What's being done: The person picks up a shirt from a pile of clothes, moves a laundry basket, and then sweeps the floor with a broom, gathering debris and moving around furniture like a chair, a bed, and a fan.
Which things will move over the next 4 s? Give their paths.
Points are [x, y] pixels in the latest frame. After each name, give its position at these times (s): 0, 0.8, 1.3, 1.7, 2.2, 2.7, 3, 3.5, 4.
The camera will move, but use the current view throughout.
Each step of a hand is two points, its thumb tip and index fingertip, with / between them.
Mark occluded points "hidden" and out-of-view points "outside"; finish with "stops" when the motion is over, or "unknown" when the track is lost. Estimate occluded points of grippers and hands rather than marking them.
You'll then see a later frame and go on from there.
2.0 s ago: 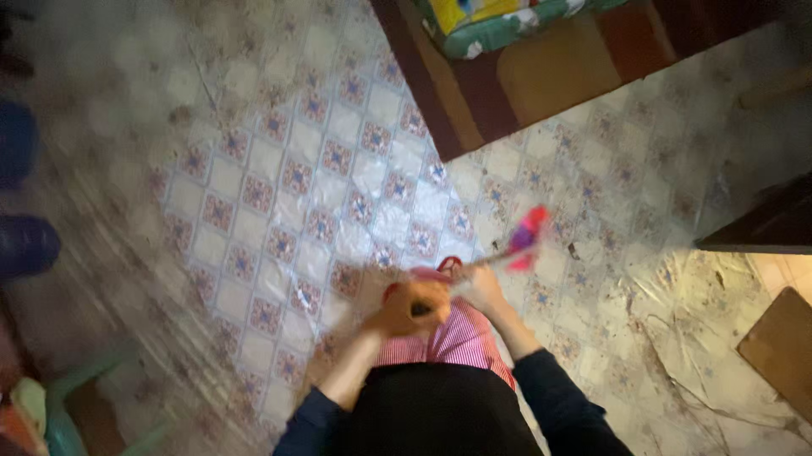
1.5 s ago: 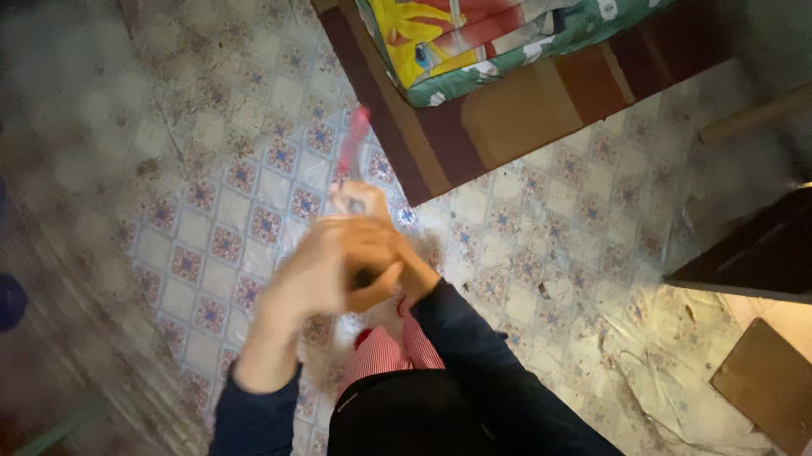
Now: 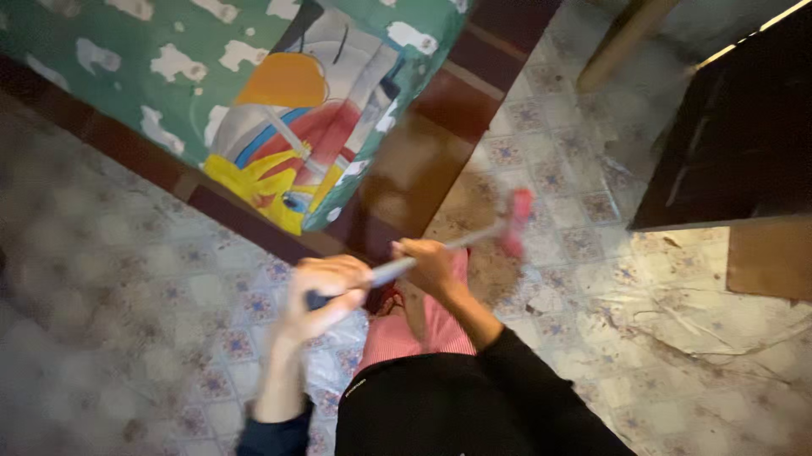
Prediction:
broom with pink head and grey handle: [425, 257] [551, 153] [552, 51] outside outside outside outside outside outside
left hand: [357, 301]/[341, 307] [514, 134]/[494, 142] [573, 59]/[562, 55] outside outside outside outside outside outside
right hand: [396, 256]/[401, 255] [498, 164]/[507, 173] [518, 71]/[526, 85] [541, 11]/[551, 26] outside outside outside outside outside/[746, 5]

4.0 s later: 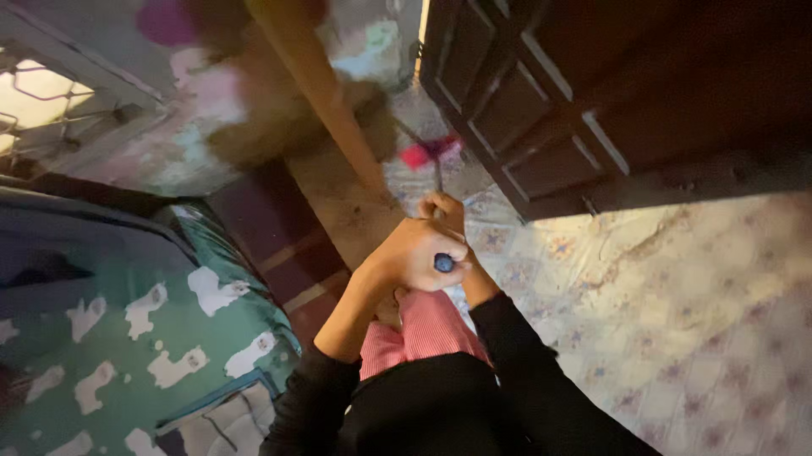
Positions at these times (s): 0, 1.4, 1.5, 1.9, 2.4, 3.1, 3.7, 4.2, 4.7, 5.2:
broom with pink head and grey handle: [439, 206] [609, 353] [655, 363] outside outside outside outside [775, 62] [731, 75] [750, 64]
brown rectangular floor mat: [629, 102] [629, 102] [629, 102] [629, 102] [629, 102] [629, 102] [629, 102] [629, 102] [629, 102] [646, 68]
left hand: [455, 273]/[440, 265] [653, 409]/[638, 407] [689, 426]/[674, 422] outside outside outside [728, 139]/[720, 137] [632, 127]/[625, 126] [582, 142]/[566, 143] [635, 89]/[626, 104]
right hand: [422, 208]/[431, 218] [561, 338]/[569, 331] [597, 338]/[604, 338] [663, 419]/[667, 406] [764, 357]/[763, 357] outside outside [771, 53]/[764, 66] [729, 34]/[729, 46] [744, 55]/[740, 65]

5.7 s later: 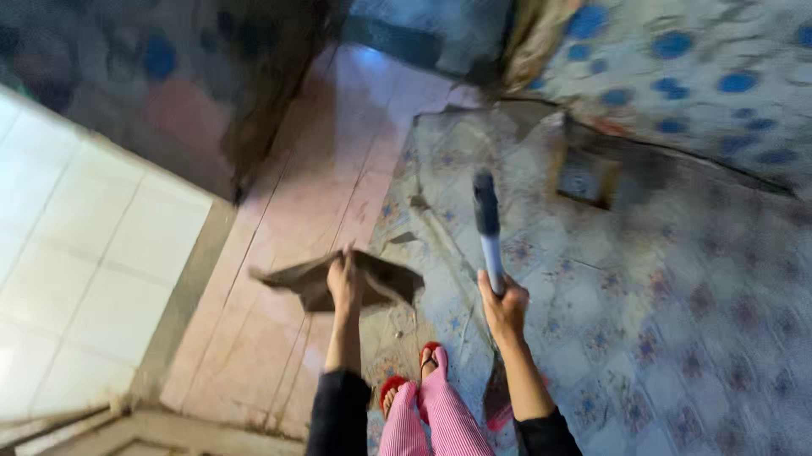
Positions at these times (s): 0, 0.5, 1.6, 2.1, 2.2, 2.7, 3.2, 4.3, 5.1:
broom with pink head and grey handle: [496, 281] outside outside outside outside outside outside outside outside
brown rectangular floor mat: [343, 280] [426, 317] [774, 340] outside outside outside outside stops
left hand: [349, 245]/[355, 262] [453, 316]/[452, 339] outside outside outside outside outside outside outside
right hand: [481, 274]/[488, 286] outside outside outside outside outside outside outside outside

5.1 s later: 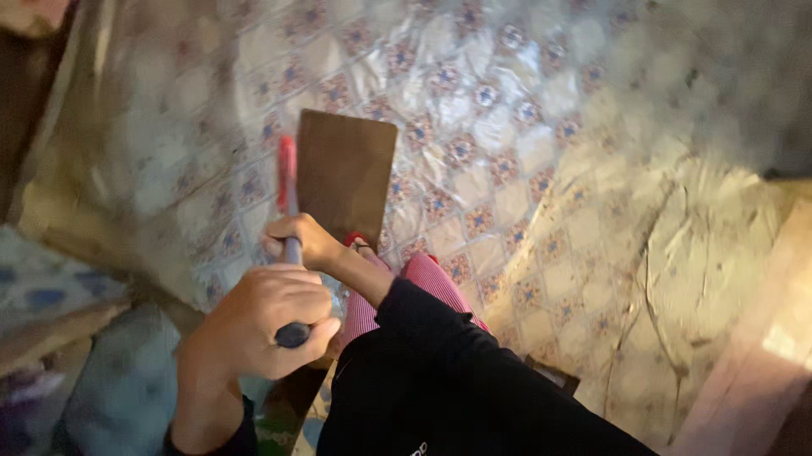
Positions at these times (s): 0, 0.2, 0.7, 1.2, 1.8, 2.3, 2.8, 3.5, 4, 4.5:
broom with pink head and grey handle: [292, 243] [407, 261] [441, 219] [491, 163] outside [705, 88] outside outside outside outside
left hand: [323, 326]/[290, 323] [378, 298]/[368, 298] [409, 305]/[385, 302] [480, 160]/[470, 159] outside [777, 14]/[766, 20] outside outside outside outside
right hand: [270, 249]/[283, 247] [388, 258]/[393, 253] [401, 199]/[416, 211] [457, 173]/[462, 171] outside/[534, 5] [620, 117]/[626, 118] outside outside outside outside

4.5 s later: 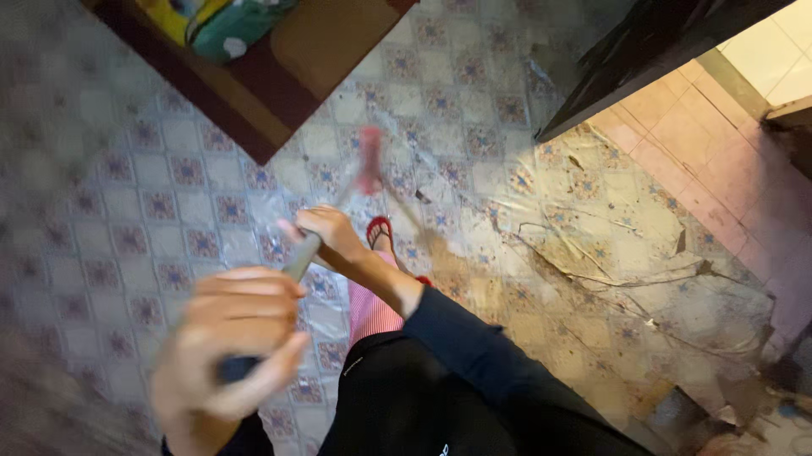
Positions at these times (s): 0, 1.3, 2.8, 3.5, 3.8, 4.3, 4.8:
broom with pink head and grey handle: [310, 246] outside outside outside outside [586, 88] [591, 143]
left hand: [300, 335]/[276, 346] outside outside outside outside [585, 52]/[580, 43] [677, 63]/[663, 52]
right hand: [288, 228]/[312, 237] outside outside outside outside [545, 109]/[553, 110] [538, 148]/[543, 157]

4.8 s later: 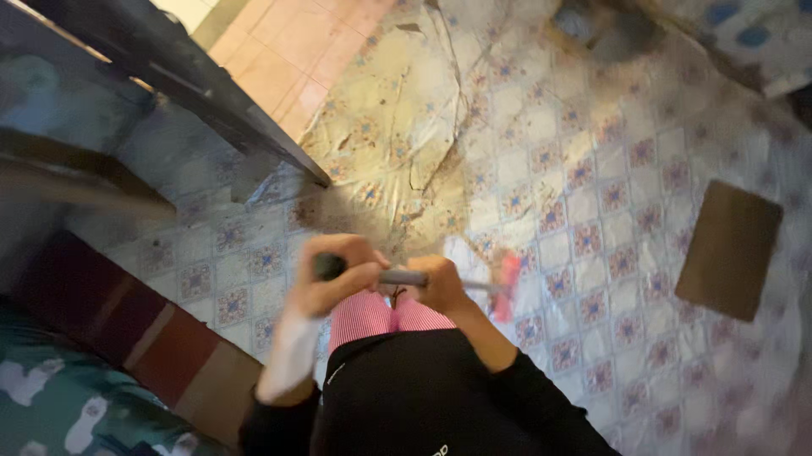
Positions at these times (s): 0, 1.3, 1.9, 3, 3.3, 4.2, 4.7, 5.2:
broom with pink head and grey handle: [419, 279] [513, 167] [537, 54] [694, 25] [683, 8] outside outside outside
left hand: [377, 281]/[363, 290] [485, 159]/[468, 150] [578, 13]/[551, 0] outside outside outside outside outside
right hand: [404, 286]/[412, 280] [474, 192]/[482, 194] [485, 92]/[495, 99] [636, 60]/[646, 62] [615, 56]/[626, 59] outside outside outside

